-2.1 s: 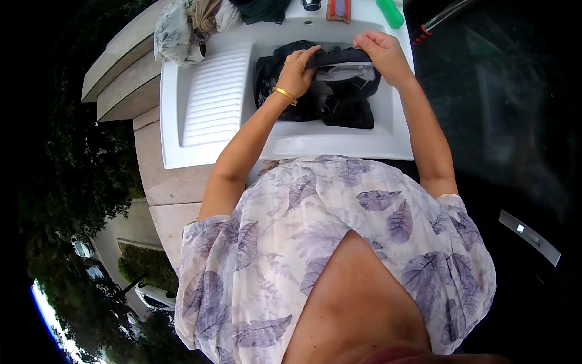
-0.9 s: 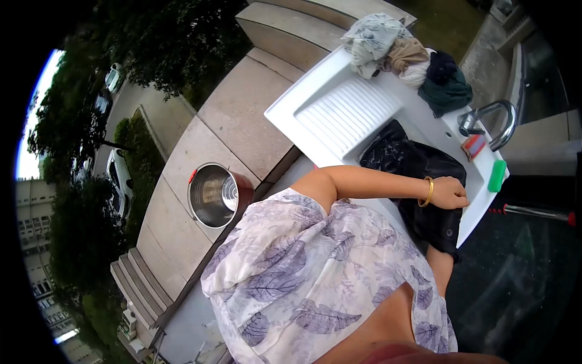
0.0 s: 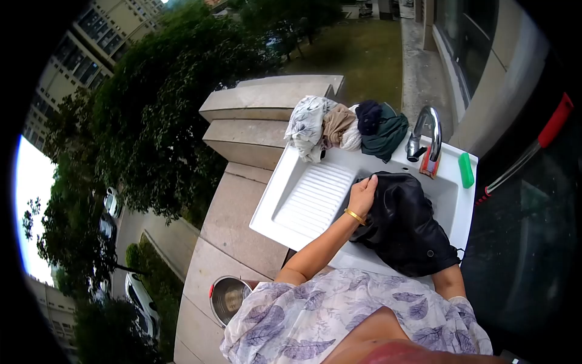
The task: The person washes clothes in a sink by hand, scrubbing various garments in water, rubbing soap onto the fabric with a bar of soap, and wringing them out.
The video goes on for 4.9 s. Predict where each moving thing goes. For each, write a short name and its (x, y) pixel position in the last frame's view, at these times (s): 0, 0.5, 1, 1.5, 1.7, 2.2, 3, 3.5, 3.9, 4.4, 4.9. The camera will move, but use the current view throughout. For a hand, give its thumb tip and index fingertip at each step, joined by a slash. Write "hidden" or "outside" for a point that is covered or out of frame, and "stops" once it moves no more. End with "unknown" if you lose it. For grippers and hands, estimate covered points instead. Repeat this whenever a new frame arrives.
black trousers with white pocket lining: (402, 220) (411, 233) (401, 228) (399, 217) (406, 227) (406, 236) (392, 222) (373, 215) (371, 213) (372, 214) (370, 219)
left hand: (377, 177)/(384, 184) (417, 205)/(418, 202) (381, 184)/(384, 188) (428, 234)/(431, 226) (397, 191)/(385, 189) (419, 217)/(411, 203) (383, 209)/(384, 197) (320, 192)/(325, 184) (318, 196)/(314, 193) (349, 194)/(345, 193) (325, 202)/(322, 203)
right hand: (401, 191)/(396, 186) (408, 210)/(403, 205) (407, 209)/(403, 204) (425, 220)/(420, 215) (424, 220)/(420, 214) (421, 215)/(417, 211) (391, 215)/(395, 212) (442, 227)/(441, 220) (465, 206)/(467, 200) (386, 221)/(387, 214) (426, 227)/(428, 225)

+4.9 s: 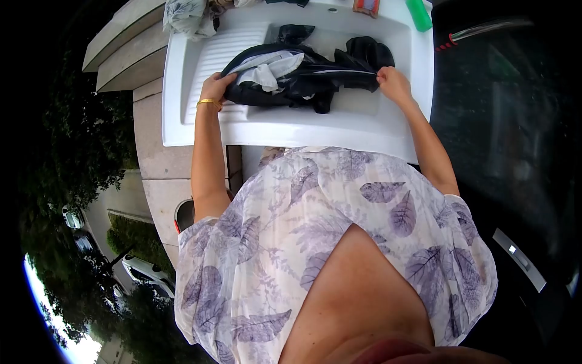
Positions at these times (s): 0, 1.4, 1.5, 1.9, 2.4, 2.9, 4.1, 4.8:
black trousers with white pocket lining: (300, 75) (326, 77) (324, 76) (325, 73) (314, 60) (329, 59) (390, 78) (365, 78)
left hand: (235, 74)/(232, 76) (276, 80)/(266, 86) (284, 99)/(266, 105) (297, 91)/(287, 90) (249, 35)/(253, 36) (312, 31)/(319, 34) (270, 31)/(272, 20) (357, 47)/(362, 56)
right hand: (378, 74)/(379, 72) (403, 53)/(405, 46) (381, 58)/(381, 50) (337, 84)/(335, 74) (400, 34)/(390, 27) (347, 65)/(339, 61) unknown

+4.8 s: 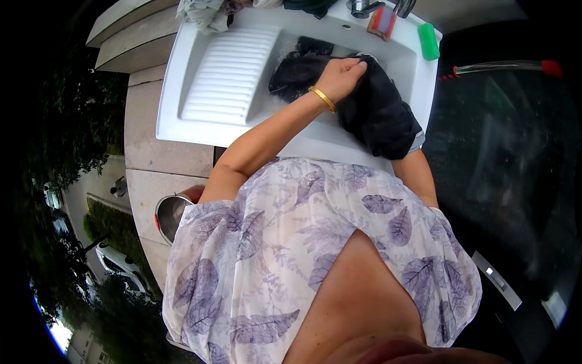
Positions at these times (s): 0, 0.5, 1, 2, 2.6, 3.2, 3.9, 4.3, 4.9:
black trousers with white pocket lining: (368, 100) (362, 99) (361, 104) (331, 80) (355, 96) (348, 95) (325, 87) (336, 89) (333, 91)
left hand: (367, 69)/(369, 78) (340, 56)/(325, 61) (371, 82)/(359, 90) (280, 44)/(284, 33) (320, 75)/(325, 64) outside (201, 35)/(208, 34) (258, 42)/(284, 36) (265, 64)/(277, 58)

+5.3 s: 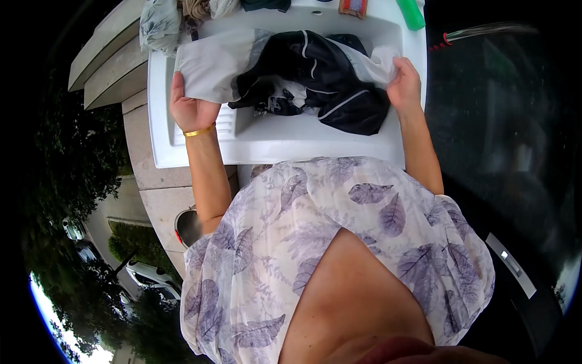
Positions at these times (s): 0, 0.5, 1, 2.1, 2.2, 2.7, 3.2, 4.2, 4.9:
black trousers with white pocket lining: (305, 77) (327, 79) (323, 77) (313, 91) (315, 89) (320, 87) (337, 86) (328, 85) (334, 90)
left hand: (182, 75)/(201, 50) (242, 54)/(268, 36) (256, 69)/(284, 56) (257, 109)/(271, 61) (257, 109)/(274, 61) (280, 78)/(281, 64) (303, 61)/(300, 61) (307, 71)/(309, 71) (320, 89)/(316, 91)
right hand: (395, 58)/(390, 54) (394, 52)/(393, 33) (290, 114)/(276, 96) (311, 76)/(298, 73) (312, 74)/(302, 75) (342, 53)/(335, 52) (385, 58)/(377, 51) (376, 72)/(367, 64) (362, 107)/(358, 90)

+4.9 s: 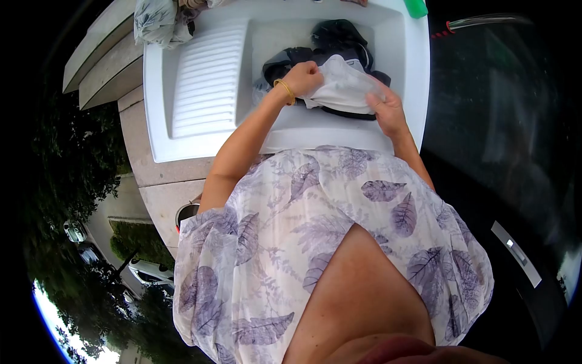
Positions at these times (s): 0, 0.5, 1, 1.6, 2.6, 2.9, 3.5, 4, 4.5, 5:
black trousers with white pocket lining: (336, 77) (338, 75) (333, 76) (339, 80) (339, 81) (348, 75) (336, 73) (347, 72) stops
green bar of soap: (416, 7) (416, 7) (416, 7) outside (330, 72) (307, 71) (370, 68) (315, 74) (316, 78) (318, 70)
left hand: (322, 76)/(317, 79) (314, 58)/(312, 59) (309, 76)/(310, 70) (308, 77)/(308, 77) (294, 63)/(314, 73) (296, 63)/(317, 72) (313, 86)/(315, 77) (308, 88)/(310, 76) (310, 90)/(314, 78) (308, 90)/(307, 68)
right hand: (367, 94)/(362, 77) (379, 80)/(372, 66) (365, 64)/(371, 52) (400, 16)/(410, 2) (327, 74)/(330, 65) (311, 83)/(318, 70) (370, 78)/(374, 69) (324, 85)/(325, 71) (330, 87)/(329, 76) (323, 84)/(324, 73)

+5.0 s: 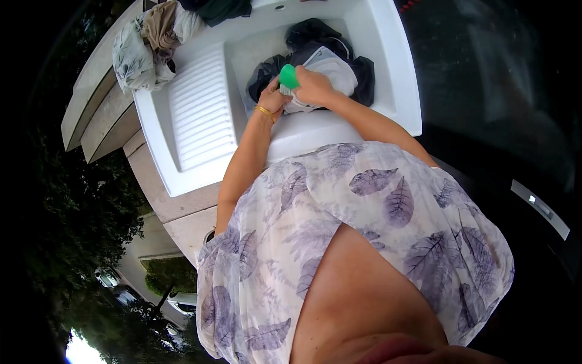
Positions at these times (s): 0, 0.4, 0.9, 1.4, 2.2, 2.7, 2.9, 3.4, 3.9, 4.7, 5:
black trousers with white pocket lining: (323, 68) (309, 74) (313, 75) (315, 78) (309, 78) (305, 78) (300, 76) (299, 71) (298, 71) (288, 73) (292, 70)
green bar of soap: (289, 77) (326, 65) outside outside outside stops
left hand: (292, 98)/(286, 77) (289, 97)/(285, 76) (285, 96)/(286, 84) (284, 94)/(285, 85) (303, 87)/(293, 84) (279, 74)/(281, 74) (270, 65)/(274, 65) (286, 50)/(286, 64) (271, 58)/(271, 72) (299, 71)/(293, 82) (265, 59)/(266, 70)
right hand: (303, 89)/(302, 78) (335, 77)/(337, 68) (358, 0)/outside outside (327, 77)/(326, 53) (318, 68)/(318, 62) (311, 59)/(307, 52) (277, 56)/(270, 65) (271, 68)/(264, 76) (265, 73)/(279, 81) (271, 68)/(267, 78)

